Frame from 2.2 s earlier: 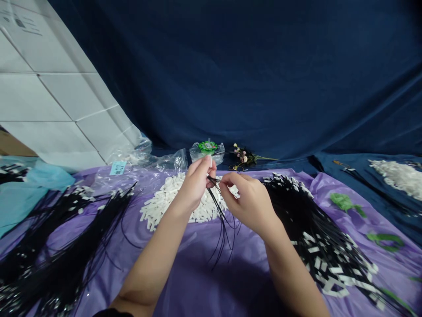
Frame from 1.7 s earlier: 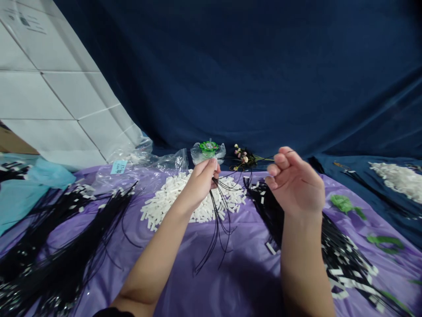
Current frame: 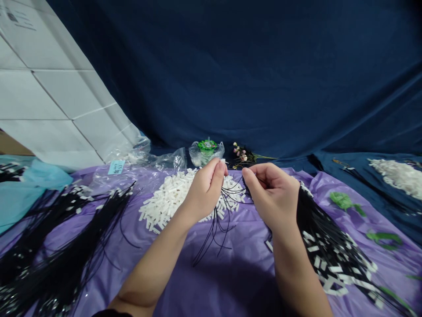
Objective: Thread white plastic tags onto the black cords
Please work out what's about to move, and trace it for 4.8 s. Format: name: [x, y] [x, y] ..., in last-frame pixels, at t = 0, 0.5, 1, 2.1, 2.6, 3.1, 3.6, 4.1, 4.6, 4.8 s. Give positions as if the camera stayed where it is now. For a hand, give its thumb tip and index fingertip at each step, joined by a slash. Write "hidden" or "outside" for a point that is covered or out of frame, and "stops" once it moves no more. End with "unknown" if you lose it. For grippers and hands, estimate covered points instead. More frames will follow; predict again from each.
bunch of black cords with white tags: [223, 192] [223, 194] [222, 194] [224, 196] [224, 199] [215, 191] [207, 185] [207, 183] [210, 181] [213, 184]
left hand: [225, 163]/[225, 177] [225, 162]/[227, 179] [224, 159]/[226, 178] [229, 166]/[226, 183] [232, 168]/[229, 189] [217, 158]/[219, 175] [201, 150]/[204, 163] [202, 149]/[206, 164] [207, 152]/[210, 167] [211, 155]/[215, 170]
right hand: [246, 171]/[246, 177] [247, 172]/[247, 178] [244, 174]/[244, 182] [247, 172]/[246, 177] [244, 174]/[238, 174] [245, 176]/[244, 175] [222, 191]/[221, 195] [239, 186]/[239, 187] [363, 149]/[343, 148] [324, 164]/[322, 151]

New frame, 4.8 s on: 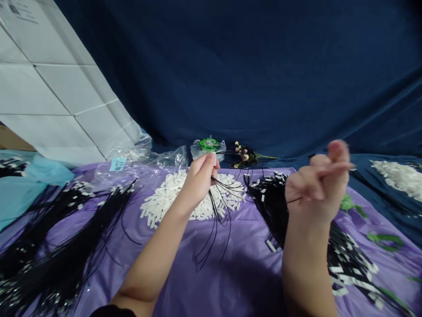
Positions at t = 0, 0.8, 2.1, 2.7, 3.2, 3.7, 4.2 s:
bunch of black cords with white tags: [216, 182] [224, 197] [219, 198] [219, 200] [217, 192] [209, 180] [216, 187]
left hand: [215, 153]/[218, 169] [231, 164]/[230, 185] [228, 167]/[221, 184] [231, 172]/[222, 188] [225, 164]/[217, 178] [209, 153]/[209, 161] [218, 156]/[216, 170]
right hand: [332, 163]/[330, 150] [242, 172]/[238, 175] [235, 174]/[236, 178] [240, 176]/[235, 184] [238, 174]/[237, 174] [223, 200]/[217, 201] [326, 157]/[316, 153]

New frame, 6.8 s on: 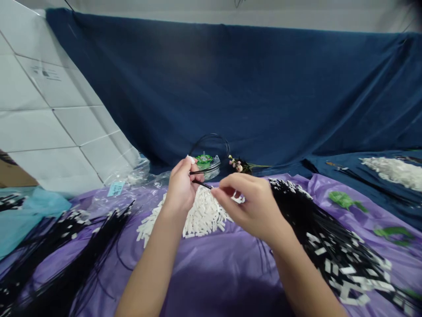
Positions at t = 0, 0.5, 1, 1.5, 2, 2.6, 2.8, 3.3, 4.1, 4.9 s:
bunch of black cords with white tags: [205, 173] [208, 174] [208, 185] [208, 189] [196, 187] [198, 194] [203, 197] [207, 201] [211, 204] [202, 179]
left hand: [193, 157]/[196, 163] [196, 158]/[201, 163] [195, 156]/[197, 165] [197, 155]/[200, 167] [187, 153]/[188, 163] [201, 157]/[198, 169] [205, 160]/[206, 172] [210, 163]/[210, 179] [220, 167]/[209, 183] [183, 153]/[186, 159]
right hand: [217, 188]/[221, 192] [206, 188]/[205, 193] [205, 201]/[210, 209] [198, 198]/[194, 194] [228, 205]/[226, 202] [288, 160]/[272, 152] [233, 179]/[229, 177] [227, 179]/[220, 183] [226, 178]/[224, 187] [207, 196]/[204, 196]

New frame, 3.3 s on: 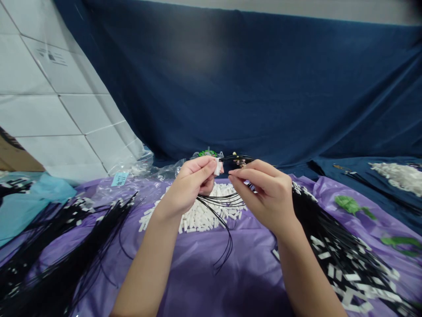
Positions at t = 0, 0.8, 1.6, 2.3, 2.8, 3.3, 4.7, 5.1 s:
bunch of black cords with white tags: [214, 198] [218, 202] [209, 175] [210, 180] [215, 185] [222, 189] [223, 194] [220, 193]
left hand: [220, 159]/[218, 176] [229, 164]/[216, 180] [190, 146]/[194, 153] [197, 146]/[195, 162] [205, 149]/[206, 162] [217, 155]/[221, 164] [224, 161]/[225, 168] [219, 157]/[219, 168]
right hand: [237, 177]/[229, 180] [235, 176]/[232, 185] [213, 192]/[209, 193] [250, 177]/[240, 179] [313, 149]/[297, 145] [233, 174]/[230, 178] [229, 172]/[227, 175] [227, 173]/[226, 172]

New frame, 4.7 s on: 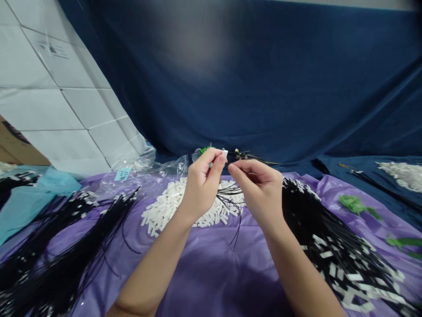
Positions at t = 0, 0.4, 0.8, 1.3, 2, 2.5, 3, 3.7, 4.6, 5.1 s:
bunch of black cords with white tags: [224, 190] [221, 190] [206, 167] [209, 171] [201, 167] [208, 180] [217, 187] [219, 190] [223, 193] [208, 171]
left hand: [225, 157]/[226, 164] [221, 152]/[221, 164] [189, 142]/[192, 148] [197, 146]/[200, 151] [189, 143]/[191, 150] [201, 143]/[201, 157] [213, 148]/[213, 164] [217, 150]/[216, 164] [222, 153]/[222, 166] [193, 144]/[194, 152]
right hand: [231, 168]/[229, 171] [229, 170]/[228, 169] [232, 181]/[231, 184] [210, 195]/[209, 199] [275, 196]/[270, 207] [281, 173]/[269, 173] [239, 167]/[234, 171] [241, 168]/[234, 169] [232, 169]/[229, 170] [226, 186]/[224, 189]

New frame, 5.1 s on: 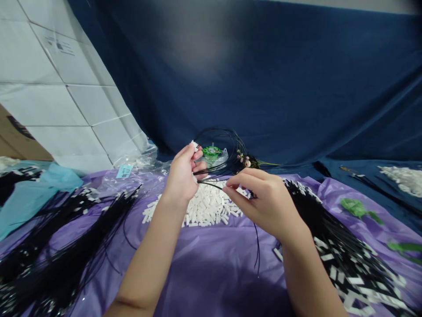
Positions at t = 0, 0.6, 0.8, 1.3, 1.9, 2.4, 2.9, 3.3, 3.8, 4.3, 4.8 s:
bunch of black cords with white tags: [213, 171] [215, 172] [215, 173] [215, 173] [229, 180] [231, 182] [232, 189] [230, 188] [202, 160] [205, 162] [210, 173]
left hand: [198, 143]/[199, 151] [201, 142]/[200, 152] [202, 142]/[200, 153] [200, 142]/[197, 156] [217, 145]/[218, 158] [221, 149]/[224, 158] [229, 152]/[229, 162] [225, 149]/[225, 161] [186, 139]/[191, 143] [189, 141]/[193, 145] [196, 137]/[195, 152]
right hand: [231, 186]/[229, 189] [225, 186]/[225, 190] [225, 183]/[223, 184] [304, 141]/[294, 137] [249, 165]/[244, 166] [251, 167]/[246, 168] [244, 168]/[239, 170] [243, 167]/[240, 166] [232, 208]/[231, 197] [244, 232]/[232, 230] [287, 185]/[292, 166]

